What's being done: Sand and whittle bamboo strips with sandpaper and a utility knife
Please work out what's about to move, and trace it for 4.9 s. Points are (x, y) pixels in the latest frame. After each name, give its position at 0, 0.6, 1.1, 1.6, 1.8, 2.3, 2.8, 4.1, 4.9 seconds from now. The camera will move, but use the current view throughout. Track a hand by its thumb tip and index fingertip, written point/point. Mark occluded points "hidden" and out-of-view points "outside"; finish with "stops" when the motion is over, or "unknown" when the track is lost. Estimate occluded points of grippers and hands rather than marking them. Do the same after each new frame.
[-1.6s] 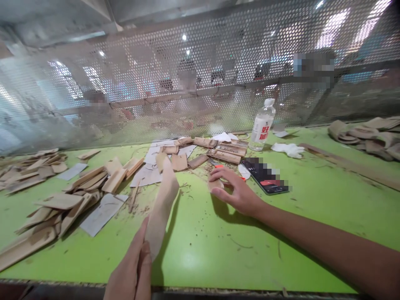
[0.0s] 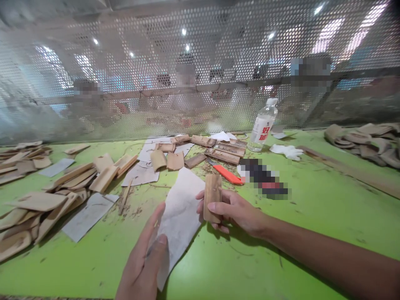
white sandpaper sheet: (180, 217) (182, 218) (190, 227) (194, 226) (190, 225) stops
short flat bamboo piece: (212, 198) (218, 202) (206, 201) (198, 212) (199, 230) (203, 241) (196, 241) (199, 219) (198, 243)
left hand: (162, 231)/(160, 209) (162, 229)/(161, 209) (181, 244)/(186, 224) (183, 245)/(192, 243) (185, 244)/(192, 245) (182, 251)/(188, 194) (183, 244)/(187, 193) (185, 242)/(185, 192) (186, 242)/(183, 194)
right hand: (206, 205)/(199, 200) (215, 184)/(199, 206) (205, 212)/(195, 196) (204, 269)/(193, 222) (203, 262)/(189, 210) (217, 287)/(189, 214) (198, 263)/(186, 213) (198, 243)/(189, 205) (205, 253)/(187, 219)

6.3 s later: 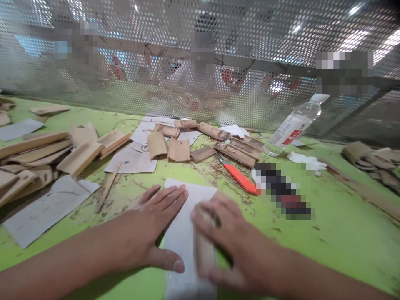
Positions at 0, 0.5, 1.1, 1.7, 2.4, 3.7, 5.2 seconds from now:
white sandpaper sheet: (188, 233) (188, 233) (188, 233) (188, 233) (188, 233) (188, 233) (180, 229)
short flat bamboo piece: (205, 246) (199, 261) (196, 265) (202, 252) (196, 265) (204, 219) (200, 250)
left hand: (188, 274)/(185, 196) (189, 271)/(184, 196) (190, 273)/(185, 196) (188, 277)/(183, 197) (189, 275)/(185, 197) (178, 276)/(180, 195) (182, 263)/(179, 195)
right hand: (202, 278)/(189, 219) (201, 276)/(185, 229) (199, 278)/(187, 234) (202, 268)/(187, 231) (201, 277)/(189, 215) (203, 271)/(191, 213) outside/(179, 240)

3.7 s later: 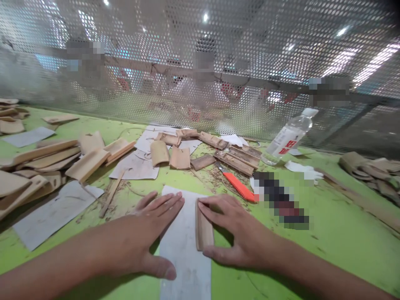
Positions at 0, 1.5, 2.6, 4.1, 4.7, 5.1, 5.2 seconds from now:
short flat bamboo piece: (204, 225) (200, 256) (203, 240) (209, 228) (210, 241) (210, 249) (204, 283)
left hand: (179, 280)/(181, 201) (182, 268)/(180, 201) unknown
right hand: (203, 278)/(192, 219) outside/(180, 245) (206, 283)/(204, 229) (211, 262)/(200, 219) (210, 278)/(198, 240) (211, 278)/(198, 243) (213, 289)/(196, 254)

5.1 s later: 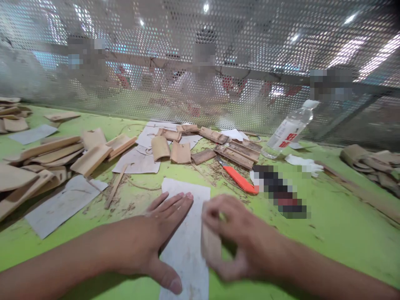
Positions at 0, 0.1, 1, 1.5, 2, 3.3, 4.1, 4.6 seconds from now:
white sandpaper sheet: (186, 234) (186, 234) (186, 234) (186, 234) (186, 234) hidden (177, 195) (172, 177)
short flat bamboo piece: (211, 238) (205, 268) (208, 269) (203, 237) (199, 257) (220, 197) (224, 194) (223, 195)
right hand: (211, 264)/(199, 232) (213, 273)/(197, 242) (214, 267)/(202, 248) (205, 275)/(191, 231) (207, 283)/(190, 230) (212, 212)/(215, 175) (216, 207)/(219, 173) (215, 209)/(218, 174)

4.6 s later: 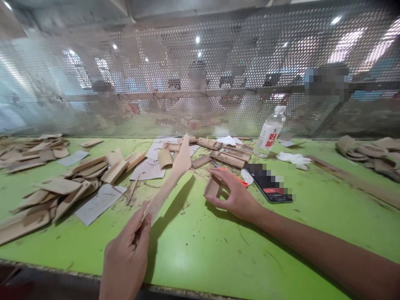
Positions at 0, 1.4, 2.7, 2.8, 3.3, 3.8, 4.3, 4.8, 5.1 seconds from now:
white sandpaper sheet: (174, 177) (179, 191) (194, 212) stops
short flat bamboo piece: (213, 187) (225, 184) (221, 188) (216, 189) (213, 202) (202, 202) (204, 204) (202, 211) (205, 205)
left hand: (152, 218)/(149, 207) (157, 219)/(152, 211) (175, 238)/(182, 226) (189, 220)/(193, 204) (198, 201)/(206, 199) (198, 191)/(194, 202) (191, 237)/(198, 183) (195, 236)/(197, 184) (194, 239)/(199, 186)
right hand: (207, 197)/(209, 172) (230, 166)/(211, 186) (219, 182)/(211, 189) (212, 194)/(206, 192) (217, 194)/(202, 182) (204, 231)/(200, 182) (205, 223)/(198, 194) (203, 227)/(196, 203) (204, 223)/(199, 206)

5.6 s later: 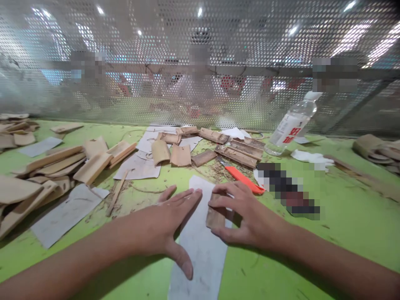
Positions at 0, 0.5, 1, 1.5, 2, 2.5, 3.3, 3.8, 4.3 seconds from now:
short flat bamboo piece: (216, 212) (216, 213) (214, 215) (216, 213) (215, 214) (215, 217) (218, 194) (214, 206) (214, 208)
left hand: (198, 285)/(201, 193) (199, 284)/(201, 194) (199, 285)/(199, 194) (201, 289)/(198, 194) (202, 295)/(200, 195) (202, 292)/(198, 196) (210, 268)/(204, 190) (205, 203)/(192, 215) (203, 207)/(193, 217)
right hand: (212, 245)/(206, 223) (213, 250)/(204, 223) (212, 254)/(204, 226) (211, 248)/(204, 225) (209, 249)/(202, 226) (210, 252)/(204, 231) (222, 202)/(210, 190) (217, 208)/(205, 216) (215, 218)/(205, 215)

